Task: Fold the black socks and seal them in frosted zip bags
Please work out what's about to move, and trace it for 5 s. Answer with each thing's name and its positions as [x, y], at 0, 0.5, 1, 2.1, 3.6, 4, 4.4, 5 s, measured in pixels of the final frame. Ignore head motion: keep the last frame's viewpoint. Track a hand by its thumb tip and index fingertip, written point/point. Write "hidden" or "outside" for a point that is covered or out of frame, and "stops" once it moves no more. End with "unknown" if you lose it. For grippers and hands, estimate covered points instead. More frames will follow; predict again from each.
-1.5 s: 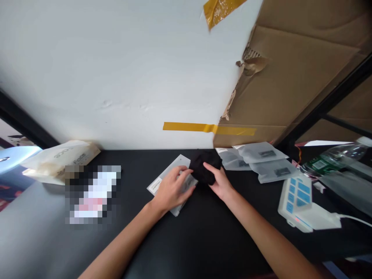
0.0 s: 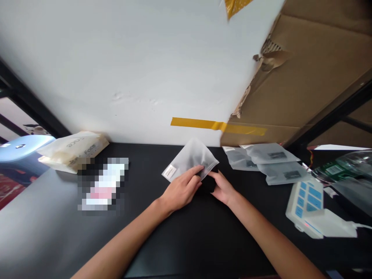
black sock: [203, 177] [208, 177] [203, 174] [196, 172] hidden hidden hidden hidden
frosted zip bag: [191, 161] [205, 166] [195, 171] [187, 169] [187, 165] [201, 171] [228, 149] [275, 149]
left hand: [199, 185]/[201, 184] [202, 191]/[203, 187] [207, 195]/[207, 195] [199, 198]/[206, 181] [193, 183]/[200, 182] [196, 188]/[204, 186] [191, 178]/[195, 168] [195, 179]/[198, 178]
right hand: [203, 171]/[201, 169] [208, 163]/[204, 166] [204, 168]/[196, 171] [202, 191]/[200, 191] [204, 179]/[198, 178] [217, 166]/[212, 161] [242, 157]/[238, 146] [267, 155]/[266, 140]

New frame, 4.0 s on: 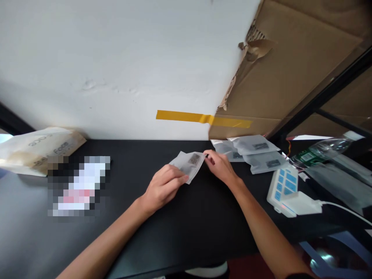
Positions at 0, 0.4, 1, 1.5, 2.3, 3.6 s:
frosted zip bag: [187, 165] [215, 142] [258, 140] [245, 139] [173, 155] [176, 157]
left hand: [181, 182]/[190, 181] [177, 173]/[180, 162] [181, 173]/[185, 173] [183, 174]/[185, 167] [163, 163]/[170, 155] [158, 171]/[156, 166]
right hand: [204, 159]/[199, 154] [227, 149]/[224, 139] [251, 147]/[250, 132] [249, 138]/[253, 126] [201, 155]/[196, 156] [205, 160]/[205, 166]

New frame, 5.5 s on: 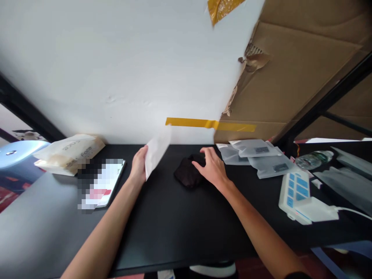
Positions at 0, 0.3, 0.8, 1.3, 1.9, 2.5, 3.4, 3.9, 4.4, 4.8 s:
black sock: [189, 172] [191, 170] [194, 168] [176, 164] [179, 174] [185, 189] [182, 189] [180, 192] [180, 187] [170, 180]
frosted zip bag: [158, 151] [189, 169] [249, 147] stops
left hand: [154, 147]/[153, 151] [174, 153]/[176, 159] [193, 178]/[195, 172] [170, 157]/[165, 152] [152, 164]/[152, 154] [166, 200]/[166, 199] [175, 183]/[177, 170] [158, 174]/[154, 178] [161, 201]/[164, 202] [157, 174]/[153, 166]
right hand: [196, 162]/[200, 154] [210, 165]/[195, 161] [237, 156]/[234, 145] [191, 173]/[191, 166] [203, 175]/[205, 172] [214, 199]/[219, 201] [192, 186]/[190, 175] [213, 166]/[207, 171] [219, 192]/[216, 195] [185, 160]/[182, 160]

